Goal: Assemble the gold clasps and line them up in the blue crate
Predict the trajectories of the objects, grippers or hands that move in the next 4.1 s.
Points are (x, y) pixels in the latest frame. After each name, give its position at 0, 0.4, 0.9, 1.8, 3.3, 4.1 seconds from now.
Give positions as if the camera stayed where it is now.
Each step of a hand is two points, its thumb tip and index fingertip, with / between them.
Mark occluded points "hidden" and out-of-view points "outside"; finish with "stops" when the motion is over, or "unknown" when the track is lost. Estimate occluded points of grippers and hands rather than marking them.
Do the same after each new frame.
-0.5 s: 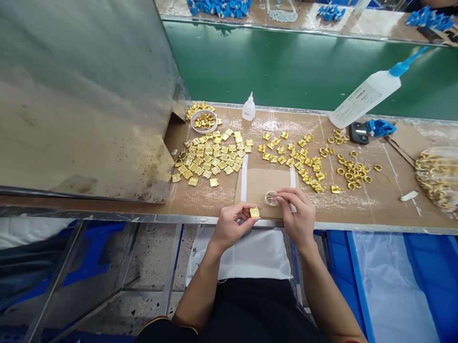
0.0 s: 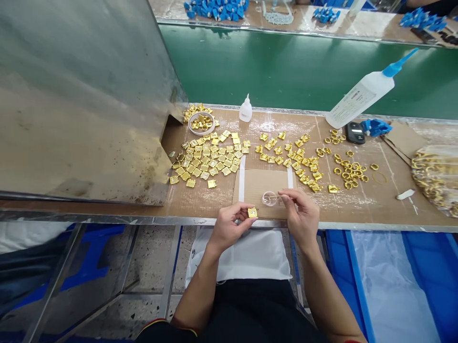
thin glue applicator stick: (275, 195) (266, 211) (262, 211) (261, 211) (260, 210) (274, 203)
right hand: (283, 194)/(277, 197) (278, 206)/(271, 208) (266, 208)/(260, 211) (267, 208)/(260, 213) (265, 207)/(258, 213) (285, 202)/(288, 188)

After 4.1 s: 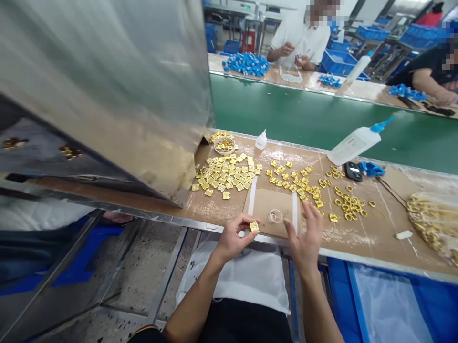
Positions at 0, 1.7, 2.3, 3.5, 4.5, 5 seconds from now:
gold square clasp plate: (254, 227) outside (259, 239) (256, 224) stops
gold ring: hidden hidden (297, 246) (280, 227) (271, 225) (264, 222)
left hand: (259, 232)/(256, 226) outside/(54, 333) (265, 254)/(267, 218) (258, 231)/(265, 214) (260, 234)/(267, 215) (263, 232)/(265, 215)
right hand: (290, 219)/(293, 208) (43, 221)/(33, 225) (302, 249)/(291, 231) (277, 227)/(275, 220) (270, 224)/(270, 219) (262, 223)/(262, 219)

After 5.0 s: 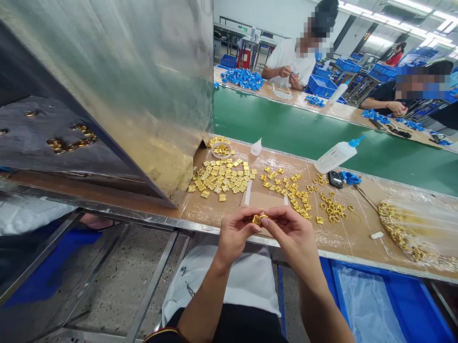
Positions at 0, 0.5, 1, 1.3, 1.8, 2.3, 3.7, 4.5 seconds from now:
gold square clasp plate: (257, 220) (257, 220) (258, 219) (257, 221) (266, 231) (272, 234) (255, 225) (257, 234)
gold ring: (263, 218) (260, 218) (260, 217) (259, 219) (268, 226) (272, 227) (260, 224) (261, 234)
left hand: (263, 227)/(263, 212) (264, 227)/(265, 213) (266, 226)/(265, 213) (260, 225)/(262, 212) (260, 222)/(272, 226) (268, 231)/(274, 216) (256, 220)/(257, 231) (260, 225)/(265, 228)
right hand: (261, 219)/(261, 216) (261, 220)/(260, 224) (261, 219)/(259, 226) (267, 220)/(267, 209) (264, 230)/(260, 229) (273, 230)/(266, 231) (264, 228)/(258, 219) (267, 230)/(261, 233)

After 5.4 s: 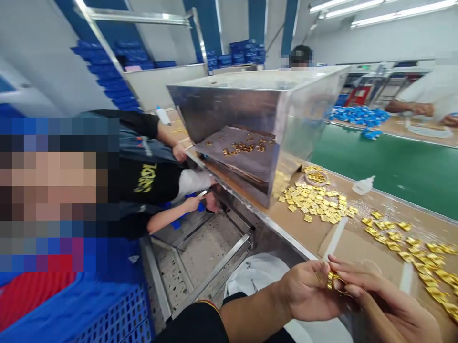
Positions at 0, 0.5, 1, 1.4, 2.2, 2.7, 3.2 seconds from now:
gold square clasp plate: (331, 280) (281, 337) (304, 320) (320, 285) (311, 272) (308, 273) (307, 269)
gold ring: (339, 284) (289, 342) (312, 326) (328, 289) (316, 274) (312, 276) (311, 273)
left hand: (338, 274)/(340, 281) (284, 325)/(293, 323) (311, 317)/(317, 319) (327, 276)/(328, 285) (315, 260)/(312, 270) (313, 265)/(311, 270) (316, 261)/(307, 270)
right hand: (346, 283)/(332, 278) (295, 338)/(284, 331) (318, 323)/(306, 313) (339, 299)/(334, 304) (328, 280)/(319, 282) (322, 275)/(312, 273) (325, 274)/(315, 271)

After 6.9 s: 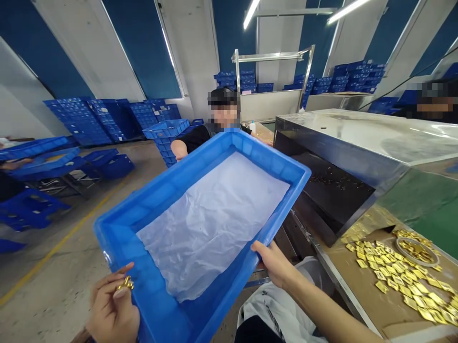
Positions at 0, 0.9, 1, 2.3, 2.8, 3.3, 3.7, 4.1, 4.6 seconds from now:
gold square clasp plate: (129, 283) (203, 248) (213, 243) outside outside outside stops
gold ring: (122, 286) (201, 246) (210, 242) outside outside outside stops
blue crate with white liner: (211, 224) hidden hidden (268, 224) stops
gold square clasp plate: hidden hidden hidden hidden (386, 285) (399, 308) (413, 332) outside outside
left hand: (128, 280)/(131, 287) (199, 245)/(200, 254) (211, 241)/(211, 251) outside (382, 289)/(389, 290) (383, 283)/(388, 291) (418, 336)/(415, 333) outside outside

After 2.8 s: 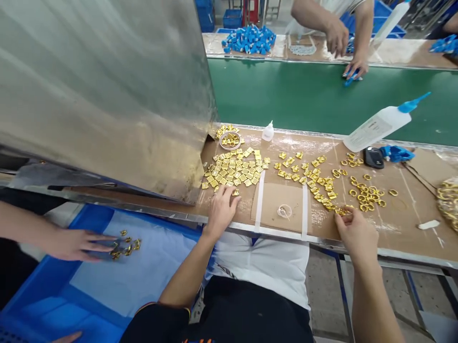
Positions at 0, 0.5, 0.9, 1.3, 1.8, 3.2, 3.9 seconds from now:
thin glue applicator stick: (288, 214) (291, 217) (282, 214) (286, 214) (295, 211) (274, 222) (275, 222)
gold square clasp plate: (235, 192) (247, 202) (257, 211) (266, 216) stops
left hand: (236, 198)/(238, 194) (234, 192)/(239, 192) (259, 213)/(258, 208) (270, 220)/(269, 214) (272, 224)/(271, 217) stops
right hand: (335, 214)/(338, 210) (294, 224)/(292, 216) (285, 211)/(279, 210) (294, 209)/(287, 211) (304, 207)/(299, 207) (278, 217)/(273, 216) (280, 218)/(275, 218)

